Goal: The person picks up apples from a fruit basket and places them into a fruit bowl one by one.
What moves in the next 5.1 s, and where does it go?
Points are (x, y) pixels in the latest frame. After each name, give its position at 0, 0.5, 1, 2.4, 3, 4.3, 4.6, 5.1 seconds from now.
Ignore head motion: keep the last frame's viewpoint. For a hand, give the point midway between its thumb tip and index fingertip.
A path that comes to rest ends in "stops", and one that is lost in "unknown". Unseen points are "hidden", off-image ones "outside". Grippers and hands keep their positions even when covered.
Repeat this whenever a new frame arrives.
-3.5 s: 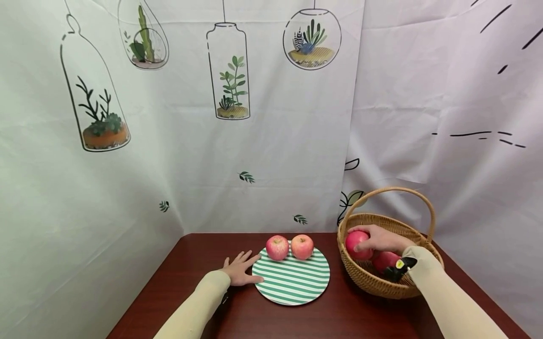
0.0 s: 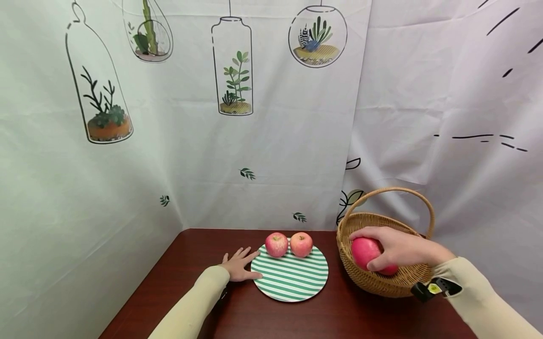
red apple: (367, 253) (361, 256) (355, 259) (325, 257) (315, 255) (298, 255) (294, 256) (288, 259)
right hand: (357, 257) (352, 261) (346, 264) (315, 263) (306, 262) (288, 262) (284, 263) (278, 265)

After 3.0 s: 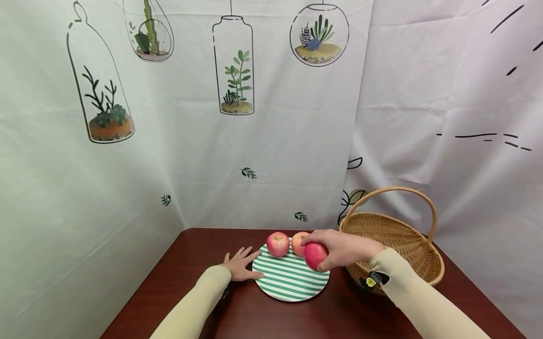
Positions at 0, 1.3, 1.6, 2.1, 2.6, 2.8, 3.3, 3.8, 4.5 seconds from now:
red apple: (316, 255) (300, 255) (296, 256) (290, 258) (285, 259) (283, 261) (280, 262) stops
right hand: (307, 262) (289, 262) (285, 262) (279, 265) (276, 266) (274, 268) (269, 271) stops

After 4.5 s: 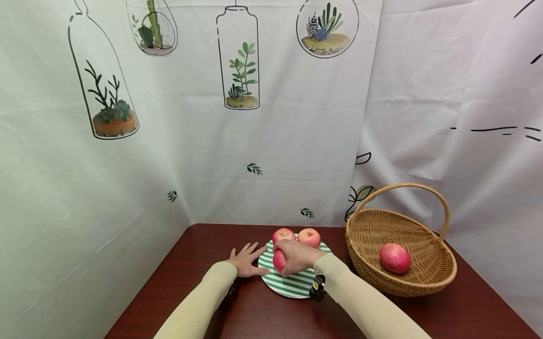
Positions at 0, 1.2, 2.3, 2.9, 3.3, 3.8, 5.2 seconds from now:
right hand: (272, 267) (269, 265) (271, 264) (273, 264) (278, 264) (290, 265) (323, 264)

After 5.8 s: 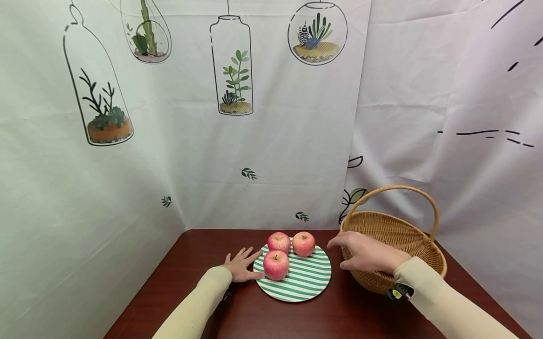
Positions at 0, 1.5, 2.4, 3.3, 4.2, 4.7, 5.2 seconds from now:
right hand: (333, 259) (355, 245) (362, 240) (368, 240) (374, 256) stops

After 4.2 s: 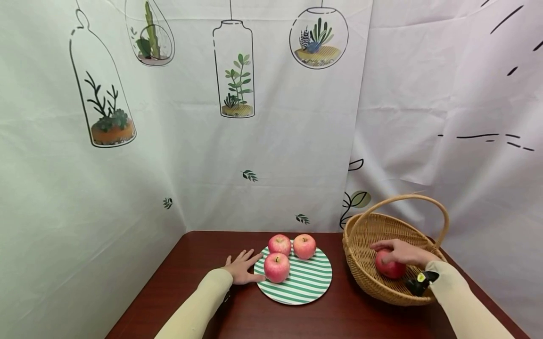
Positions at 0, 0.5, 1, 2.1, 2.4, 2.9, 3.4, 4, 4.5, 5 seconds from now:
red apple: (390, 264) (391, 264) (390, 264) (387, 263) (387, 262) (385, 260) (382, 253) (383, 249) (382, 245) (382, 243)
right hand: (375, 259) (377, 260) (378, 261) (376, 264) (376, 263) (373, 260) (371, 254) (371, 248) (370, 245) (370, 243)

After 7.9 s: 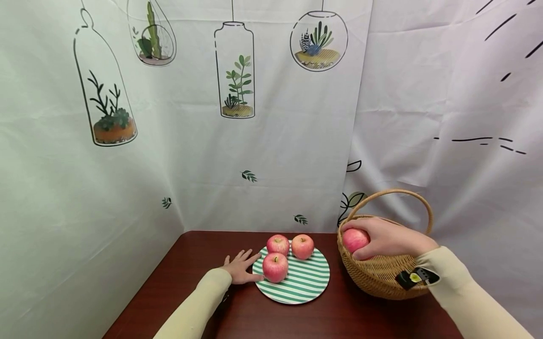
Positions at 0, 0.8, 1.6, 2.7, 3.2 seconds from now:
red apple: (357, 242) (340, 244) (325, 241) (310, 242) (307, 245)
right hand: (345, 248) (331, 251) (314, 250) (299, 250) (297, 252)

